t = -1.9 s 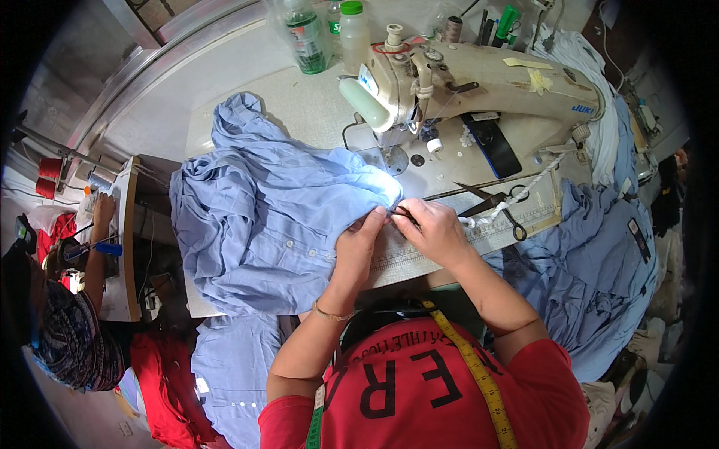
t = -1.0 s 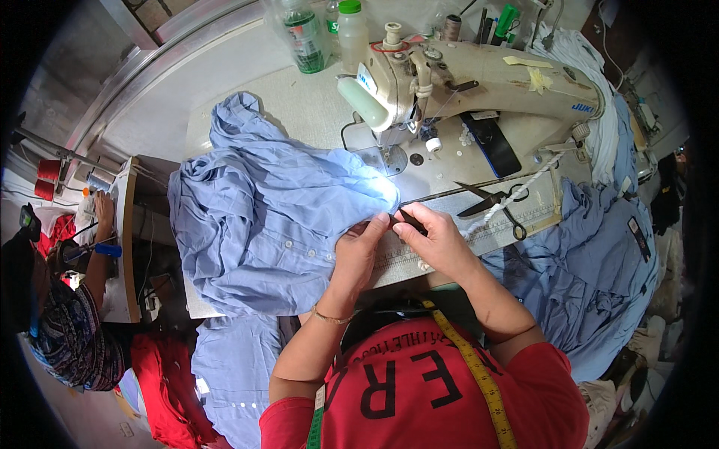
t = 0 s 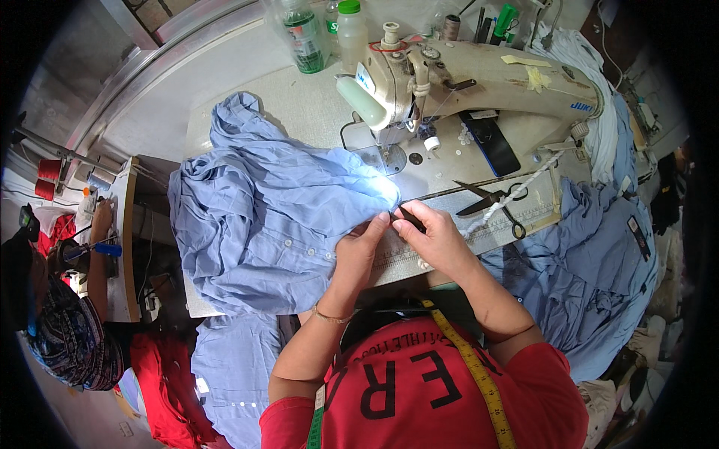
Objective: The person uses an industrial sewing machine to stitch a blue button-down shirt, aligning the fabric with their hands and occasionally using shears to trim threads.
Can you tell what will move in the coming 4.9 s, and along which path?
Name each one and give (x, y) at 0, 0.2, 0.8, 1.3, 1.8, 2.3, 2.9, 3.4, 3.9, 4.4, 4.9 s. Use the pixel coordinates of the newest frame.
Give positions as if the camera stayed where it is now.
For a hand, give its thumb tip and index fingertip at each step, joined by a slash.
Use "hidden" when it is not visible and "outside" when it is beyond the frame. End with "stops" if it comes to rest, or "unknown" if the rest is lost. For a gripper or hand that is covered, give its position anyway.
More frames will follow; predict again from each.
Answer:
blue-handled thread snips: (410, 220) (409, 220) (399, 219) (405, 216) (410, 214) (407, 220) (412, 208) (416, 208) (415, 205) (408, 208) (418, 221)
left hand: (383, 217)/(383, 207) (384, 216)/(385, 208) (387, 219)/(384, 210) (386, 219)/(385, 213) (391, 227)/(394, 233) (388, 218)/(383, 208) (379, 216)/(382, 220) (394, 218)/(388, 206) (386, 221)/(386, 212) (383, 224)/(384, 225) (385, 225)/(388, 226)
right hand: (396, 224)/(400, 216) (397, 224)/(400, 215) (396, 223)/(399, 214) (390, 252)/(390, 244) (399, 216)/(394, 203) (397, 216)/(396, 206) (402, 209)/(403, 199) (402, 214)/(403, 202) (403, 210)/(405, 202) (397, 213)/(399, 203) (412, 232)/(411, 218)

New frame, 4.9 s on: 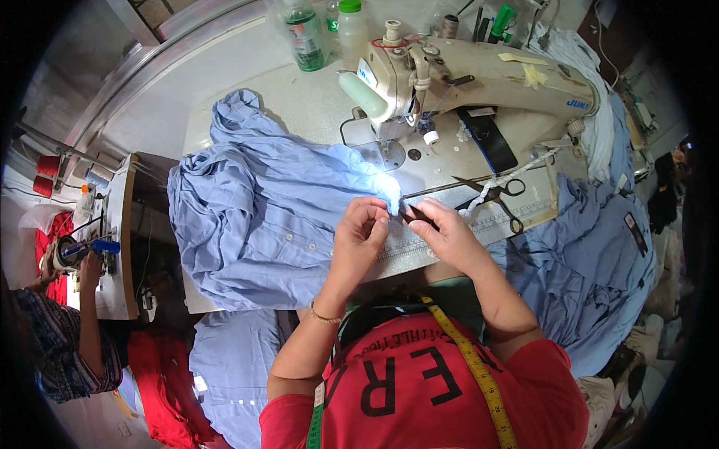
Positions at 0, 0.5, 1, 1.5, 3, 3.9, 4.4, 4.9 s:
blue-handled thread snips: (417, 216) (406, 221) (402, 216) (402, 215) (443, 187) stops
left hand: (384, 220)/(387, 220) (385, 221)/(385, 219) (389, 224)/(389, 217) (390, 226)/(390, 221) (381, 237)/(380, 230) (384, 223)/(379, 218) (384, 221)/(381, 212) (368, 210)/(377, 211)
right hand: (411, 227)/(410, 213) (403, 229)/(413, 221) (402, 224)/(413, 217) (403, 223)/(414, 218) (386, 202)/(382, 181) (389, 204)/(388, 189) (390, 197)/(388, 187) (384, 216)/(386, 209)

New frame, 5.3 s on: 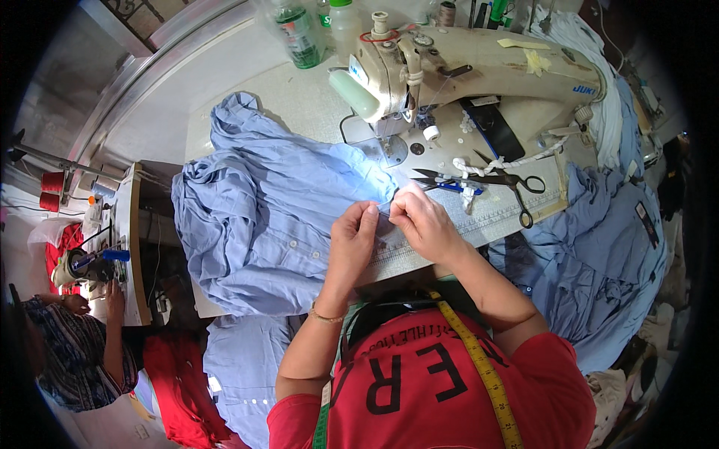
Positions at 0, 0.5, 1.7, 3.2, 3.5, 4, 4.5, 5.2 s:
blue-handled thread snips: (447, 183) (447, 183) (407, 227) (462, 184) stops
left hand: (375, 208)/(381, 209) (389, 227)/(395, 215) (381, 227)/(385, 225) (401, 267)/(399, 250) (398, 252)/(393, 236) (397, 238)/(391, 226) (382, 227)/(380, 217) (388, 195)/(380, 190)
right hand: (392, 218)/(396, 210) (402, 224)/(406, 217) (405, 236)/(412, 223) (398, 205)/(392, 182) (399, 203)/(393, 182) (399, 202)/(394, 183) (399, 206)/(393, 184) (389, 215)/(391, 175)

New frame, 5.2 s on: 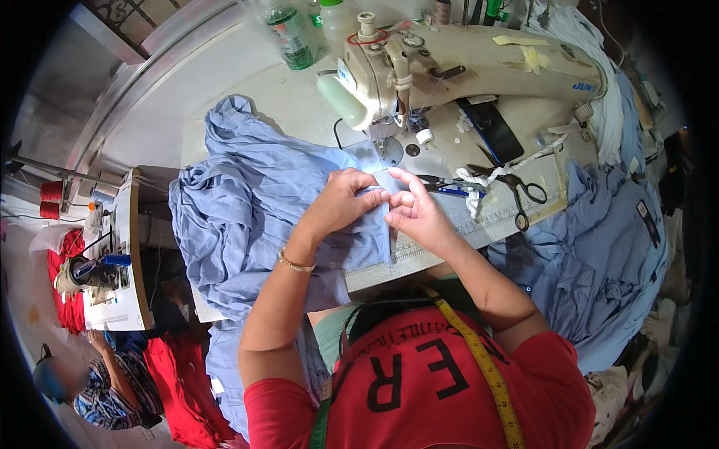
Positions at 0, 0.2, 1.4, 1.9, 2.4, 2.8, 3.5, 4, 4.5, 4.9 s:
blue button-down shirt: (267, 222) (265, 223) (266, 196) stops
left hand: (384, 197)/(376, 192) (377, 183)/(371, 182) (371, 165)/(369, 157) (382, 169)/(371, 163) (381, 175)/(381, 176) (370, 164)/(366, 149) (368, 175)/(367, 156) (373, 168)/(371, 148) (368, 161)/(369, 150) (362, 159)/(362, 149)
right hand: (385, 218)/(387, 177) (384, 219)/(389, 172) (400, 206)/(402, 201) (399, 207)/(401, 203) (399, 207)/(400, 202) (395, 216)/(397, 201) (396, 210)/(397, 193) stops

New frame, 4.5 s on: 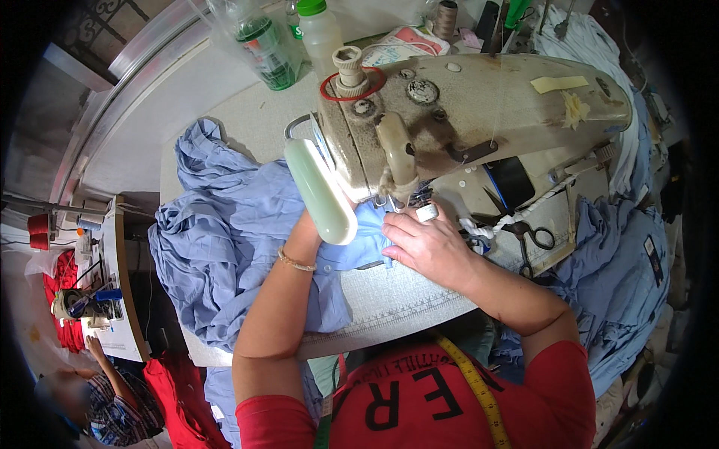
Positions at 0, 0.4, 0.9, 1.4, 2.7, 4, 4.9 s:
left hand: (358, 191)/(359, 176) (352, 185)/(352, 172) (354, 181)/(353, 167) (357, 178)/(353, 156) (357, 180)/(353, 152) (385, 251)/(378, 216) (386, 248)/(380, 216)
right hand: (389, 254)/(389, 235) (387, 252)/(387, 234) (387, 251)/(389, 232) (387, 249)/(387, 229) (389, 245)/(386, 226) (391, 240)/(386, 223) (550, 181)/(559, 165)

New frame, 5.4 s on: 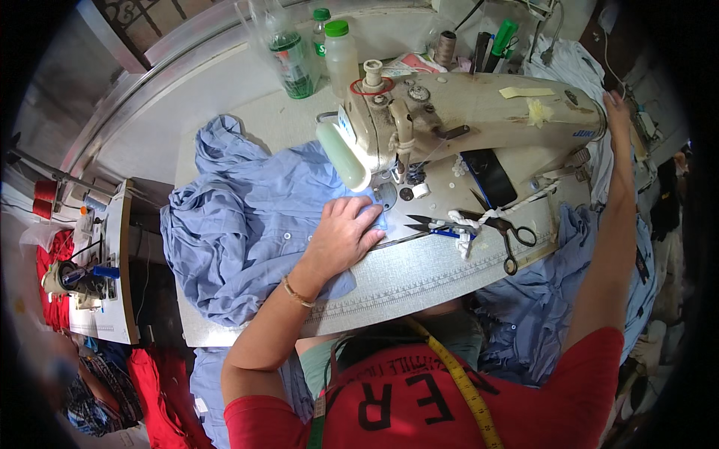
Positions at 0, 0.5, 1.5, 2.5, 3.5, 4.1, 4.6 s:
blue button-down shirt: (261, 220) (251, 234) (249, 240) stops
blue-handled thread snips: (440, 228) (440, 228) (413, 218) (367, 239) (384, 241) (366, 224) (364, 224)
left hand: (382, 235)/(378, 207) (364, 273)/(343, 233) (340, 218)/(345, 210) (366, 209)/(364, 213) (362, 209)/(358, 208) (359, 201)/(350, 204) (360, 202)/(352, 204)
right hand: (605, 90)/(608, 90) (596, 97)/(594, 98) (431, 213)/(426, 202) (368, 245)/(380, 234) (384, 250)/(394, 234) (369, 230)/(381, 216) (364, 221)/(379, 216)

